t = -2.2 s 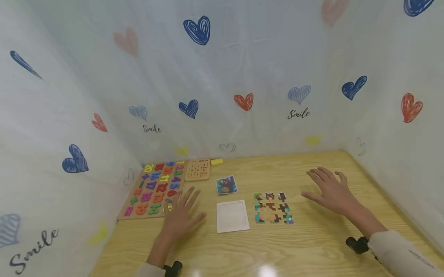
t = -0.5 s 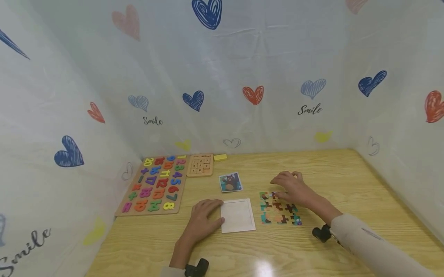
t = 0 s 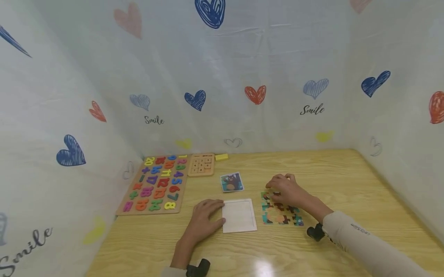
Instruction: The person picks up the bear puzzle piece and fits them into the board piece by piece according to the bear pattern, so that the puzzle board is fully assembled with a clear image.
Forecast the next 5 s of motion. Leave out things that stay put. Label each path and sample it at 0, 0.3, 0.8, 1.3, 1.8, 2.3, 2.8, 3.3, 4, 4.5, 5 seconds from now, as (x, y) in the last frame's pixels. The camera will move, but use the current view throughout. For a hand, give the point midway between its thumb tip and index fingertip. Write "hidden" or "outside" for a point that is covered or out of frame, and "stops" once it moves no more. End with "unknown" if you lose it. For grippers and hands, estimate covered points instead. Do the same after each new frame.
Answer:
green corner puzzle piece: (265, 195) (265, 195) (264, 194) (264, 193) (261, 193) (257, 193) (253, 195) (248, 197) (242, 201) (238, 203) (236, 204)
right hand: (267, 194) (265, 195) (264, 197) (266, 196) (262, 196) (257, 197) (253, 199) (249, 202) (243, 204) (240, 206) (238, 207)

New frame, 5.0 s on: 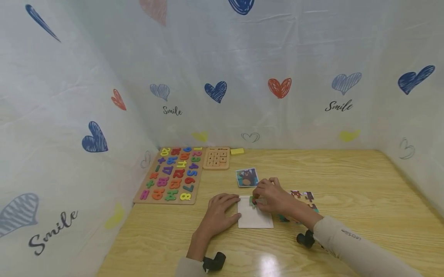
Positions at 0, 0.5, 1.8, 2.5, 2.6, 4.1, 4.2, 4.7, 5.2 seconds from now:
green corner puzzle piece: (253, 201) (249, 202) (243, 201) stops
right hand: (255, 204) (252, 205) (244, 206) (258, 198) (261, 197) (296, 195) stops

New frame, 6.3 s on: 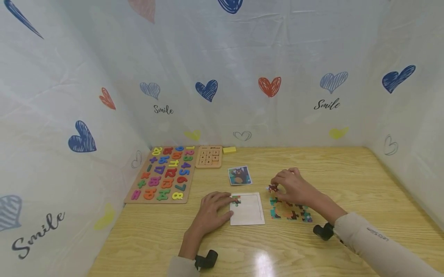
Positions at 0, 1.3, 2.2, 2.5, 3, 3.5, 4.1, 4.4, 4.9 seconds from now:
bear face puzzle piece: (273, 188) (258, 193) (250, 195) (248, 195) (246, 197) stops
left hand: (233, 207) (233, 207) (232, 207) (232, 207) (232, 207) (232, 207) (233, 206) (238, 207) (242, 207)
right hand: (273, 191) (257, 196) (249, 198) (248, 198) (245, 200) (244, 201) (244, 202) (256, 197) (278, 195)

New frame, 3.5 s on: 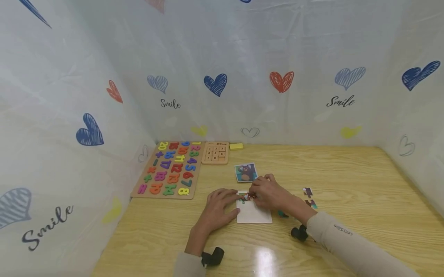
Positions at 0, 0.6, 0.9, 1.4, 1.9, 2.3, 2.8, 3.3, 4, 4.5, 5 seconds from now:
dark purple corner puzzle piece: (308, 192) (308, 192) (308, 192) (308, 192) (308, 192) (310, 192) (309, 192) (308, 191) (301, 188) (293, 188) (285, 188)
left hand: (239, 205) (240, 204) (245, 205) stops
right hand: (251, 200) (251, 200) (264, 195) (287, 195) (304, 195) (309, 194) (310, 193) (309, 193) (301, 190) (293, 190) (285, 190)

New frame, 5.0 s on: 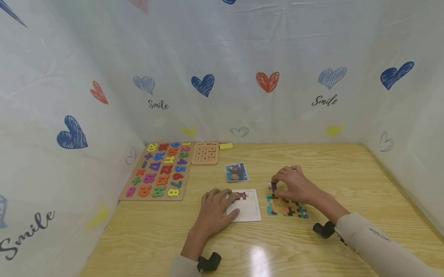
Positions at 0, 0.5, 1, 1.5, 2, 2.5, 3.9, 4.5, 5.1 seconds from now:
dark purple corner puzzle piece: (273, 186) (266, 188) (260, 190) (255, 192) (252, 193) stops
right hand: (273, 188) (266, 190) (260, 193) (255, 193) (252, 195) (250, 196) (268, 197) (276, 198) (274, 198)

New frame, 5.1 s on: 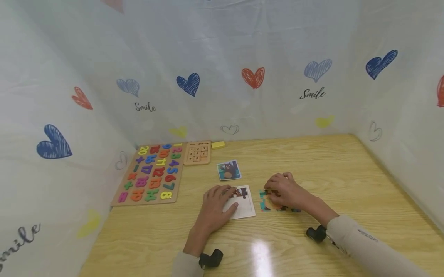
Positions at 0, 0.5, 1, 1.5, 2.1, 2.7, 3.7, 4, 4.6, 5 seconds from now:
teal and brown edge puzzle piece: (264, 193) (264, 194) (263, 193) (261, 192) (256, 192) (249, 194) (237, 198) (235, 198) (231, 199) (229, 200)
left hand: (234, 198) (226, 201) stops
right hand: (266, 194) (265, 194) (265, 195) (263, 193) (256, 194) (248, 197) (238, 200) (234, 201) (231, 202) (228, 202)

